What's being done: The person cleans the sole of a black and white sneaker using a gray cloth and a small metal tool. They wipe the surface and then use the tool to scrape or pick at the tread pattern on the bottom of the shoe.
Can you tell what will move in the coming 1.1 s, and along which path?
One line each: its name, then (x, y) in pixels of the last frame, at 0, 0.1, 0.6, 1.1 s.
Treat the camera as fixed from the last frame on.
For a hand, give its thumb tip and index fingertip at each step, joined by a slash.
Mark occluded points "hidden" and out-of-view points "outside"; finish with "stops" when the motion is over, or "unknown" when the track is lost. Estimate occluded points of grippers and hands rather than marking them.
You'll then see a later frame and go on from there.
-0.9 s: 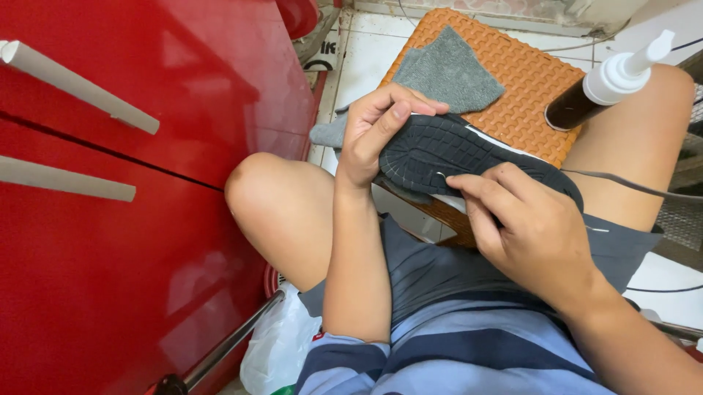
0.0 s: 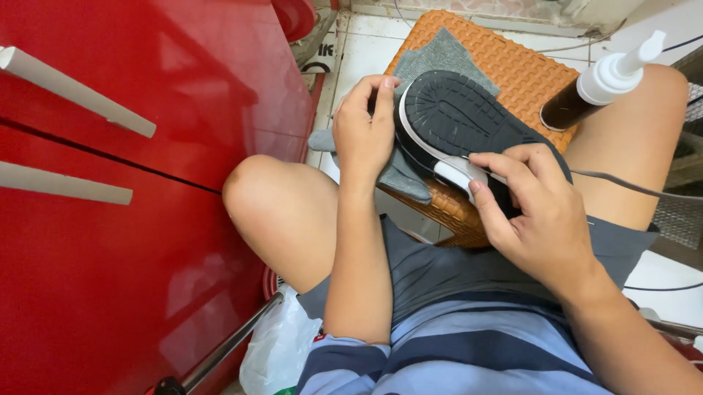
black and white sneaker: (478, 137) (478, 137) (482, 138) (494, 140)
gray cloth: (393, 170) (392, 172) (316, 172) (394, 177)
thin metal pick tool: (490, 174) (490, 175) (493, 177) (426, 185)
left hand: (385, 82)/(399, 87) (386, 86)/(401, 94) (236, 115)/(269, 133) (347, 120)/(366, 142)
right hand: (478, 180)/(476, 158) (479, 180)/(477, 159) (477, 183)/(477, 161) (442, 195)/(432, 182)

